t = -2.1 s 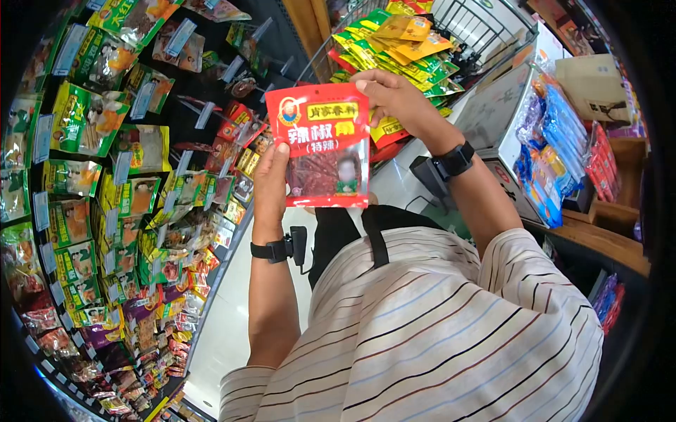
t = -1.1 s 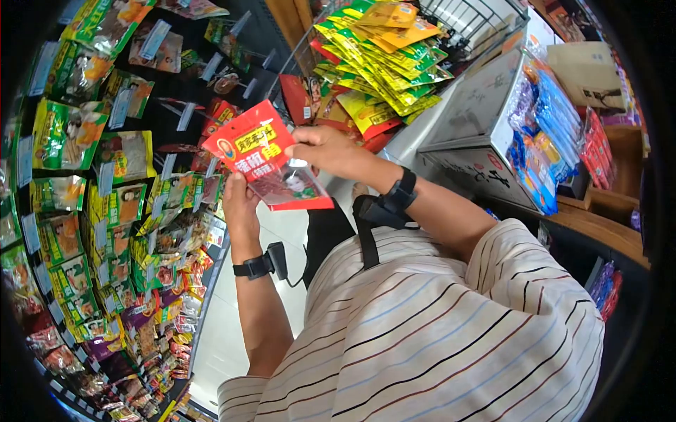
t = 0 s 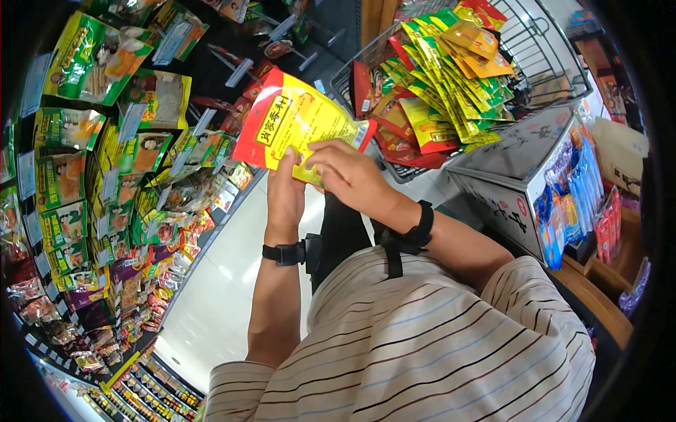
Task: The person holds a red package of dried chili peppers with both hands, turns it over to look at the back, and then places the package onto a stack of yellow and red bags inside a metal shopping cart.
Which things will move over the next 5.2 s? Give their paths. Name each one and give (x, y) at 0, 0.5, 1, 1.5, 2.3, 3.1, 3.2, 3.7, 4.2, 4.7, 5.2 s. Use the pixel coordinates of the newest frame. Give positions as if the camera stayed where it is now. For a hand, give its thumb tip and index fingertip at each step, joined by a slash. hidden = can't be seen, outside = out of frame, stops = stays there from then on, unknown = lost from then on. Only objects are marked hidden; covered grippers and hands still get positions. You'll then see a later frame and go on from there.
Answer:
red dried chili packet: (299, 127) (286, 124) (296, 121) (299, 120) (297, 122) (285, 105) (282, 103) (276, 96) (263, 93) (270, 94) (270, 94)
left hand: (288, 150)/(296, 136) (275, 139)/(286, 133) (298, 144)/(298, 128) (274, 128)/(274, 131) (282, 121)/(283, 126) (268, 107)/(272, 113) (266, 106)/(269, 113) (259, 99)/(266, 106) (254, 97)/(263, 103) (275, 130)/(282, 136) (289, 149)/(294, 154)
right hand: (324, 170)/(316, 161) (317, 147)/(313, 134) (297, 149)/(309, 124) (320, 116)/(313, 119) (312, 109)/(312, 109) (298, 92)/(300, 94) (296, 91)/(297, 92) (289, 84)/(291, 85) (283, 81)/(284, 83) (305, 107)/(303, 104) (415, 150)/(414, 142)

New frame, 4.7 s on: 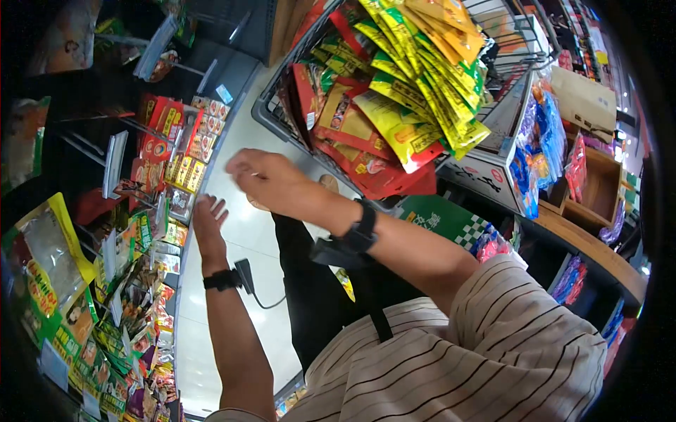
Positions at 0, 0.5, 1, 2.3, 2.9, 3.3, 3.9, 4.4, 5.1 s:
red dried chili packet: (399, 131) (394, 126) (382, 122) (423, 249) (351, 242) (354, 234) (368, 211) (368, 217) (326, 256)
left hand: (199, 199)/(209, 195) (247, 251)/(246, 236) (267, 289)/(267, 265) (452, 342)/(443, 308) (376, 380)/(370, 344) (393, 377)/(387, 339) (423, 352)/(401, 326) (452, 354)/(417, 325) (355, 383)/(338, 348)
right hand: (241, 176)/(233, 169) (409, 182)/(404, 169) (418, 164)/(416, 152) (572, 279)/(537, 275) (503, 268)/(476, 260) (499, 248)/(475, 243) (501, 254)/(484, 253) (489, 290)/(470, 287) (493, 296)/(475, 280)

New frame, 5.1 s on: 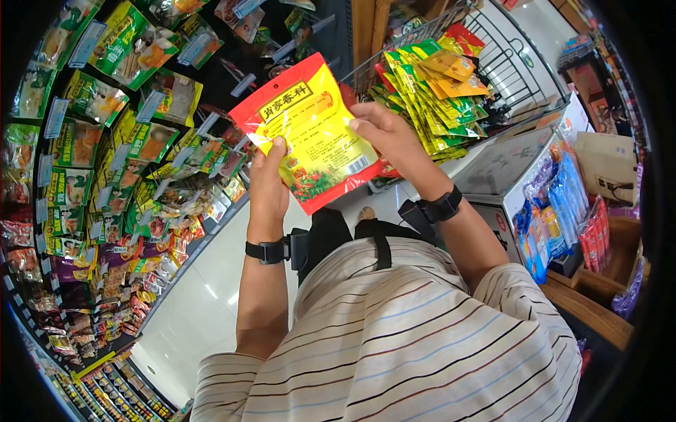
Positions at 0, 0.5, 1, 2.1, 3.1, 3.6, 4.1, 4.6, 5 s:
red dried chili packet: (307, 134) (311, 138) (309, 133) (286, 140) (288, 141) (285, 134) (274, 121) (273, 117) (267, 107)
left hand: (277, 140)/(283, 130) (279, 140)/(286, 135) (273, 140)/(279, 133) (269, 132)/(275, 134) (269, 126)/(272, 132) (268, 125)/(269, 129) (260, 116)/(263, 120) (258, 112)/(260, 116) (254, 109)/(253, 111)
right hand: (355, 122)/(349, 117) (350, 125)/(345, 128) (346, 123)/(344, 127) (296, 139)/(294, 130) (289, 114)/(290, 118) (285, 108)/(287, 112) (280, 100)/(281, 102) (278, 99)/(280, 99) (270, 93)/(275, 92)

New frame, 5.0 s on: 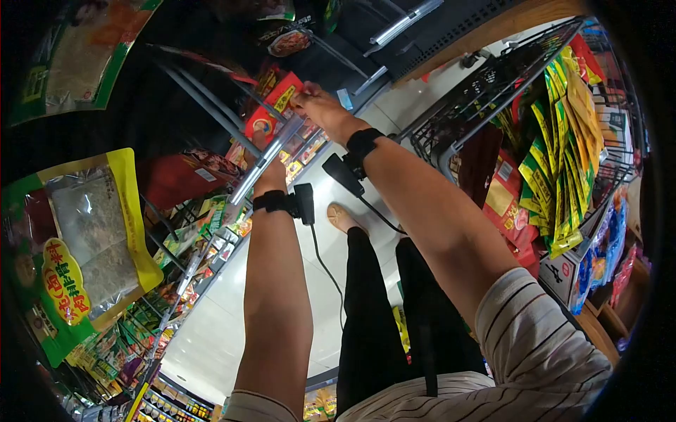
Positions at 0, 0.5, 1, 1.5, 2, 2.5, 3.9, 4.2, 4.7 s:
yellow-orange seasoning pouch: (583, 109) (583, 109) (583, 109) (583, 109) (583, 109) (583, 109) (607, 135) hidden (608, 310)
left hand: (261, 128)/(255, 126) (274, 135)/(265, 127) (283, 173)/(277, 164) (355, 277)/(344, 260) (402, 325)/(396, 306) (436, 328)/(426, 311) (431, 361)/(424, 341) (570, 364)/(563, 322) unknown
right hand: (291, 96)/(296, 90) (314, 123)/(316, 114) (342, 176)/(343, 157) (419, 286)/(404, 269) (511, 301)/(497, 292) (531, 296)/(521, 290) unknown

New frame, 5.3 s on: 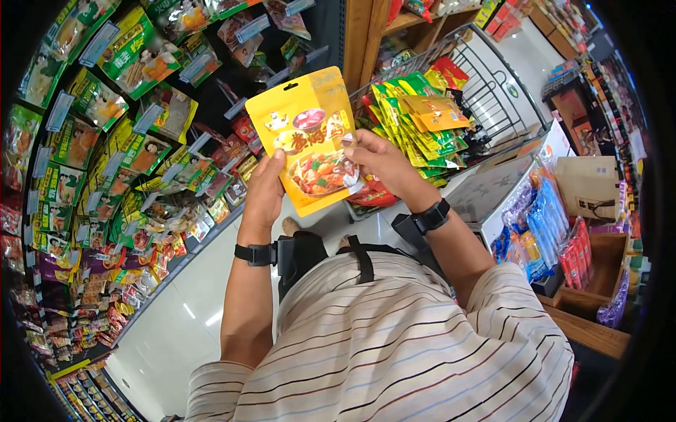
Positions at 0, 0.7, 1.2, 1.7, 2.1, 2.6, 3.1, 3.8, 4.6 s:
yellow-orange seasoning pouch: (306, 140) (303, 149) (298, 154) (293, 159) (289, 160) (288, 160) (285, 162) (238, 215) (216, 236)
left hand: (277, 150)/(292, 147) (270, 160)/(285, 151) (267, 165)/(281, 157) (271, 174)/(282, 166) (268, 178)/(281, 168) (267, 181)/(280, 168) (261, 180)/(274, 170) (210, 229)/(224, 222) (196, 242)/(209, 241)
right hand: (350, 150)/(344, 148) (343, 158)/(337, 154) (337, 162)/(332, 159) (332, 165)/(326, 163) (330, 169)/(324, 166) (335, 179)/(333, 175) (329, 182)/(334, 181) (244, 204)/(247, 207) (209, 223)/(211, 223)

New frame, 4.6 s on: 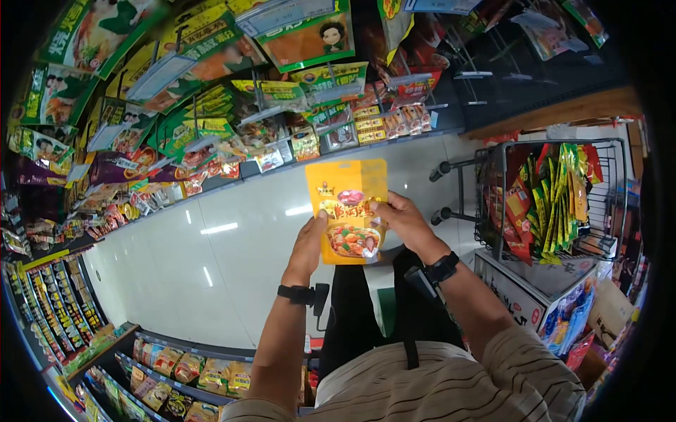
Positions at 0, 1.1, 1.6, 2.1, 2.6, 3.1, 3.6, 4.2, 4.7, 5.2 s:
yellow-orange seasoning pouch: (349, 211) (358, 181) (360, 181) (371, 166) (365, 168) (355, 174) (335, 176) (319, 176) (303, 166) (288, 147)
left hand: (323, 213)/(332, 212) (338, 192)/(349, 191) (331, 182)/(346, 179) (347, 177)/(353, 171) (344, 180)/(352, 176) (330, 185)/(343, 181) (331, 199)/(335, 194) (291, 186)/(288, 180) (282, 164)/(286, 165) (268, 149)/(273, 150)
right hand: (373, 203)/(366, 198) (391, 217)/(389, 198) (406, 184)/(400, 191) (415, 174)/(408, 183) (410, 177)/(404, 186) (399, 180)/(390, 186) (339, 194)/(349, 172) (325, 173)/(324, 172) (311, 160)/(311, 159) (302, 141)/(307, 140)

